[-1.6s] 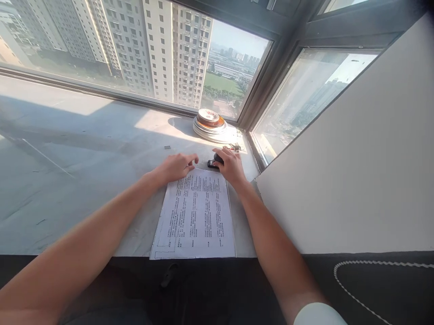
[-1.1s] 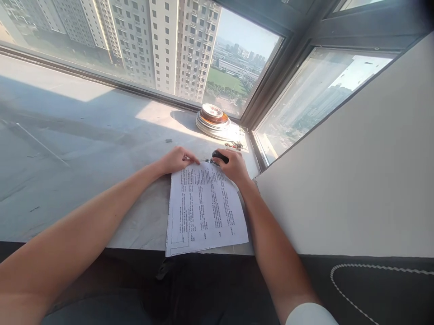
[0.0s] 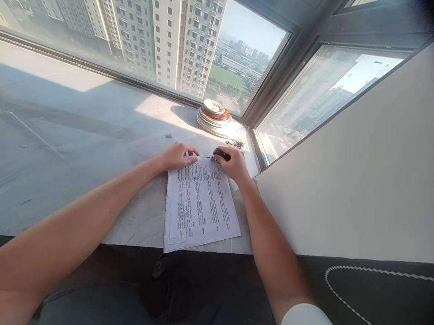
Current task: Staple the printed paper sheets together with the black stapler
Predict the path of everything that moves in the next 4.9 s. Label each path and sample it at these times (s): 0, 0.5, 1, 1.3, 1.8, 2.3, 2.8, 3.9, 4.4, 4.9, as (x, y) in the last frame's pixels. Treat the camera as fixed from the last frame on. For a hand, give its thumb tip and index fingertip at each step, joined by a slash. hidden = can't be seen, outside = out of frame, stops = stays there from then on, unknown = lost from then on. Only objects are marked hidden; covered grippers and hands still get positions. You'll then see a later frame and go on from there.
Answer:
printed paper sheets: (201, 203) (192, 208) (183, 214) (183, 214) (181, 214) (178, 214) (179, 217) (196, 208) (202, 210) (202, 214)
black stapler: (222, 155) (219, 157) (215, 160) (213, 162) (214, 161) (214, 162) (214, 163) (200, 156) stops
left hand: (196, 160)/(199, 157) (197, 163)/(198, 164) (198, 166)/(198, 167) (197, 165)/(199, 166) (195, 166)/(196, 164) (196, 167)/(197, 167) (198, 169)/(196, 166) (199, 160)/(200, 150) (195, 160)/(192, 151) (199, 162)/(204, 152)
right hand: (216, 155)/(215, 154) (213, 158)/(211, 155) (209, 161)/(206, 159) (208, 163)/(202, 159) (209, 163)/(201, 158) (207, 164)/(203, 159) (207, 167)/(204, 164) (220, 145)/(214, 153) (217, 166)/(212, 164) (219, 169)/(214, 167)

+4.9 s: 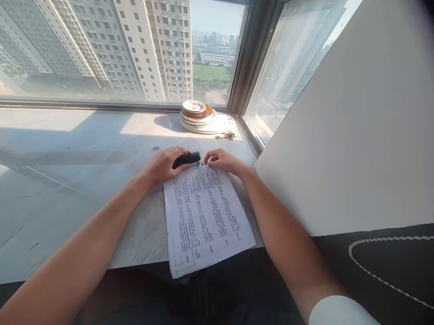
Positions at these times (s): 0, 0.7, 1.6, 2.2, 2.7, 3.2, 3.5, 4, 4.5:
left hand: (189, 166)/(193, 154) (190, 163)/(196, 154) (196, 163)/(201, 154) (195, 163)/(202, 157) (192, 164)/(203, 158) (193, 165)/(203, 158) (194, 166)/(205, 161) (189, 161)/(199, 149) (186, 156)/(194, 144)
right hand: (212, 167)/(207, 166) (207, 165)/(208, 166) (205, 163)/(206, 161) (205, 165)/(207, 163) (205, 166)/(207, 165) (204, 166)/(207, 165) (204, 165)/(209, 166) (205, 165)/(207, 167) (201, 165)/(204, 167)

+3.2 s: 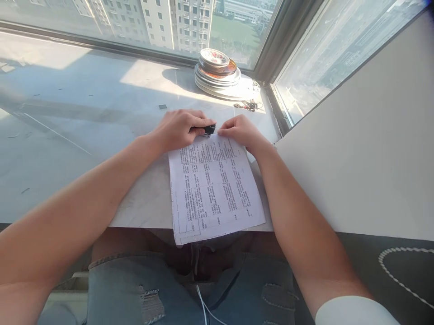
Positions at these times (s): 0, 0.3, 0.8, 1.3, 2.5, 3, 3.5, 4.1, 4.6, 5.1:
printed paper sheets: (214, 187) (212, 188) (212, 188) (207, 190) (207, 183) (208, 182) (208, 183) (207, 182) (208, 186) (206, 195)
black stapler: (202, 130) (204, 131) (200, 121) (197, 118) (197, 110) stops
left hand: (204, 131)/(216, 125) (205, 133)/(219, 129) (199, 125)/(213, 111) (196, 119)/(208, 103) (200, 126)/(210, 123) (202, 127)/(214, 123) (203, 125)/(209, 124) (205, 124)/(212, 120) (200, 124)/(205, 125) (200, 129)/(209, 131)
right hand: (217, 135)/(219, 135) (217, 134)/(222, 136) (217, 134)/(219, 137) (214, 132)/(216, 136) (219, 119)/(217, 125) (218, 120)/(216, 125) (218, 120)/(216, 124) (219, 120)/(215, 124) (217, 122)/(216, 127) (214, 127)/(221, 135)

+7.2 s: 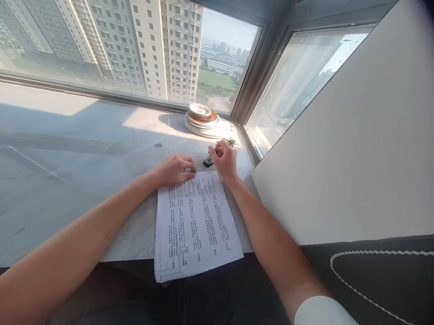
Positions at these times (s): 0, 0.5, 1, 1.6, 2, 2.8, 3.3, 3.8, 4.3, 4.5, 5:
printed paper sheets: (196, 225) (194, 225) (196, 225) (195, 225) (193, 231) (196, 228) (193, 228) (188, 224) (181, 215) (175, 215) (180, 203)
black stapler: (212, 158) (212, 158) (212, 158) (212, 158) (213, 162) (210, 162) (208, 164) (210, 165) (221, 158) (220, 158) (223, 150)
left hand: (193, 175)/(196, 176) (194, 176)/(194, 176) (194, 176)/(195, 175) (193, 175)/(194, 175) (194, 177)/(194, 174) (195, 179)/(193, 178) (193, 174)/(192, 176) (191, 171)/(192, 173) (187, 164)/(191, 165) (184, 171)/(186, 168) (182, 171)/(186, 166)
right hand: (211, 147)/(219, 154) (210, 147)/(218, 154) (210, 147)/(217, 154) (213, 145)/(211, 153) (211, 146)/(210, 153) (211, 145)/(218, 161) (208, 148)/(216, 164) (207, 148)/(215, 166) (221, 142)/(226, 159) (219, 142)/(221, 154) (220, 153)/(223, 150)

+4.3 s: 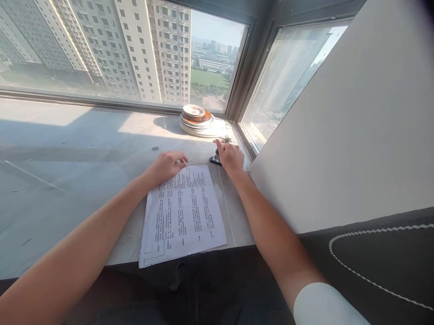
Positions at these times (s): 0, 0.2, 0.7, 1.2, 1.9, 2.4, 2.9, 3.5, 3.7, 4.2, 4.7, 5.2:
printed paper sheets: (182, 214) (177, 213) (180, 203) (189, 197) stops
black stapler: (218, 157) (218, 157) (220, 149) (187, 170) (193, 171) (193, 153) (192, 165) (196, 172) (196, 172) (196, 172) (198, 165) (198, 163)
small strip of staples: (155, 148) (155, 148) (155, 148) (155, 148) hidden hidden hidden hidden (156, 150) (168, 143) (174, 143) (186, 155)
left hand: (185, 165)/(189, 165) (183, 172)/(185, 169) (181, 172)/(185, 167) (178, 164)/(184, 163) (162, 136)/(174, 146) (163, 134)/(184, 147) (157, 132)/(165, 145) (159, 152)/(164, 146) (156, 153)/(160, 146) (166, 146)/(175, 143) (174, 148)/(180, 143) (183, 156)/(190, 157)
right hand: (217, 141)/(224, 158) (215, 142)/(219, 153) (218, 152)/(220, 149) (181, 175)/(180, 167) (197, 155)/(191, 159) (195, 163)/(182, 155) (192, 169)/(191, 164) (175, 186)/(169, 195) (172, 183)/(158, 191) (219, 151)/(217, 152) (194, 169)/(191, 160) (197, 166)/(194, 158)

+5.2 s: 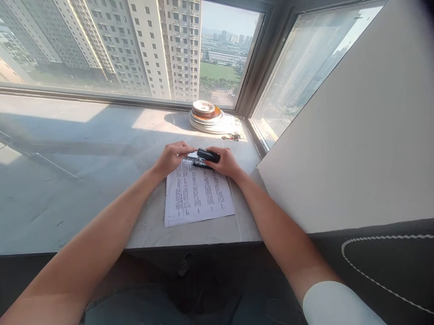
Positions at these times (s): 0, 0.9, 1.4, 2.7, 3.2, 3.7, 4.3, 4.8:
left hand: (192, 152)/(199, 152) (191, 153)/(196, 152) (191, 151)/(195, 153) (197, 160)/(197, 156) (198, 160)/(196, 157) (199, 160)/(197, 157) (197, 160)/(195, 157) (193, 158)/(198, 156)

